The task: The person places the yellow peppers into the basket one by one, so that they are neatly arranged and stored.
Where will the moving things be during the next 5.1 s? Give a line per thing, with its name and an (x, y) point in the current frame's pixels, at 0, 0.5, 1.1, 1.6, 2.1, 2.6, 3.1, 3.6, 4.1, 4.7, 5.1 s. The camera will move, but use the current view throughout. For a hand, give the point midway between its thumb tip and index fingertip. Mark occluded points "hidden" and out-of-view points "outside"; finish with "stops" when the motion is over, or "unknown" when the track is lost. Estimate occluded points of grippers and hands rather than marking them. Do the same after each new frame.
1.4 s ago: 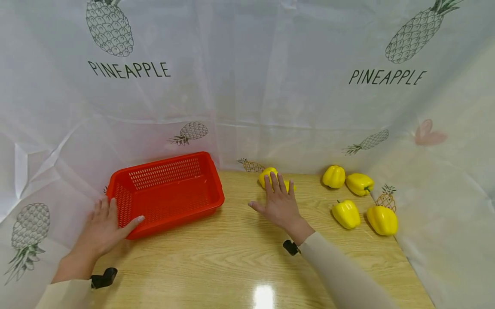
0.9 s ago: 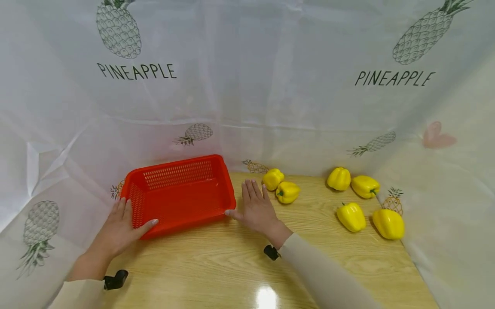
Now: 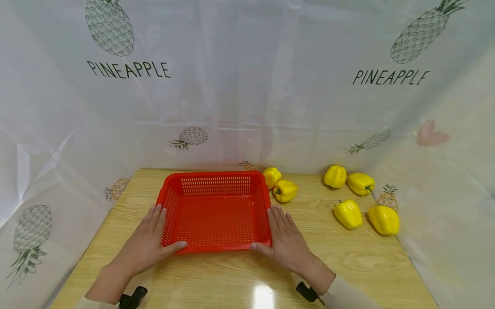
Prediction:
yellow bell pepper: (348, 214) (348, 214) (348, 214) (348, 214) (348, 214) (348, 214) (338, 206) (324, 202) (316, 199) (307, 194) (304, 191)
right hand: (261, 229) (264, 231) (285, 223) (335, 215) (352, 219) (350, 216) (343, 210) (329, 202) (320, 199) (312, 194) (308, 191)

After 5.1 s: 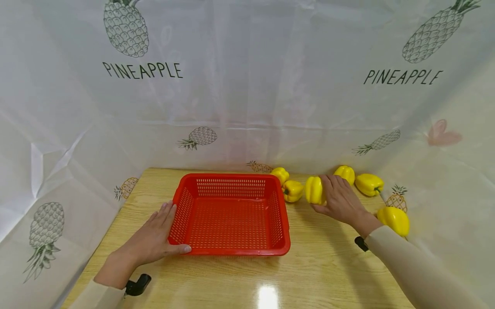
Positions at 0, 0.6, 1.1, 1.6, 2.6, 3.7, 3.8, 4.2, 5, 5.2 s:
yellow bell pepper: (316, 191) (292, 182) (260, 179) (229, 184) (204, 200) (200, 203) stops
right hand: (318, 191) (294, 183) (262, 179) (229, 187) (203, 201) (196, 205) (196, 204) (195, 205) (195, 202) (196, 200)

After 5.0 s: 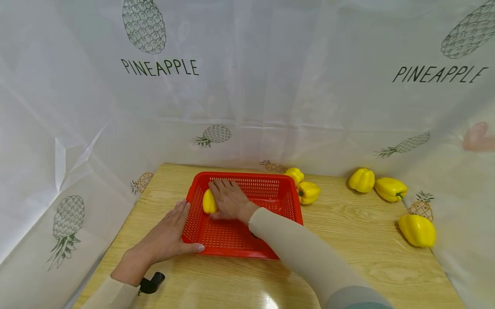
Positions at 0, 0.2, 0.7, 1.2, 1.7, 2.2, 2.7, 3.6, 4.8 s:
yellow bell pepper: (309, 192) (309, 192) (309, 192) (309, 192) (309, 192) (308, 193) (307, 193) (313, 197) (316, 202)
right hand: (208, 201) (209, 199) (218, 194) (262, 176) (311, 181) (307, 194) (305, 197) (315, 198) (316, 203)

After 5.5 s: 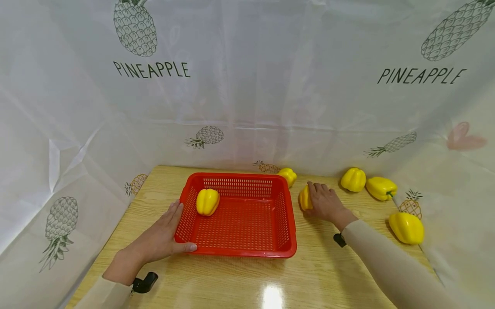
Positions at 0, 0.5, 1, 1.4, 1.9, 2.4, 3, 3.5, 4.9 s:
yellow bell pepper: (307, 199) (307, 199) (307, 196) (306, 196) (306, 196) (307, 195) (306, 191) (290, 180) (235, 200)
right hand: (310, 199) (311, 200) (310, 198) (309, 198) (309, 198) (310, 196) (310, 192) (292, 180) (233, 200)

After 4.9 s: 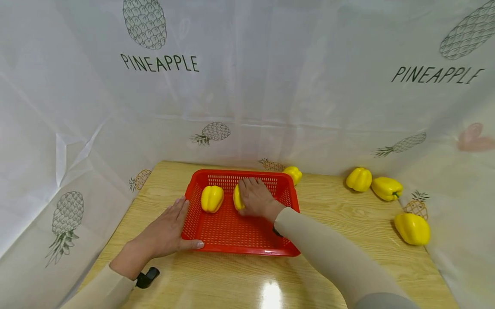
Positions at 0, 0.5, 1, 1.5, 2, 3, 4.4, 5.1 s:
yellow bell pepper: (292, 175) (292, 175) (292, 175) (292, 175) (292, 175) (292, 175) (293, 175) (303, 184)
right hand: (239, 198) (239, 202) (238, 203) (238, 200) (242, 190) (298, 168) (297, 183) (307, 191)

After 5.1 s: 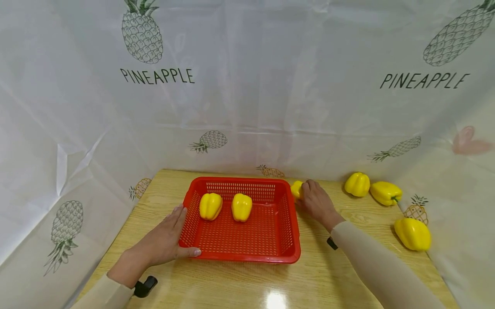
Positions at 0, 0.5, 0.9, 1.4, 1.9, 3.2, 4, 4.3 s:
yellow bell pepper: (299, 190) (306, 195) (307, 198) (307, 199) (305, 200) (307, 192) stops
right hand: (304, 196) (313, 201) (313, 205) (313, 202) (307, 201) (312, 194) stops

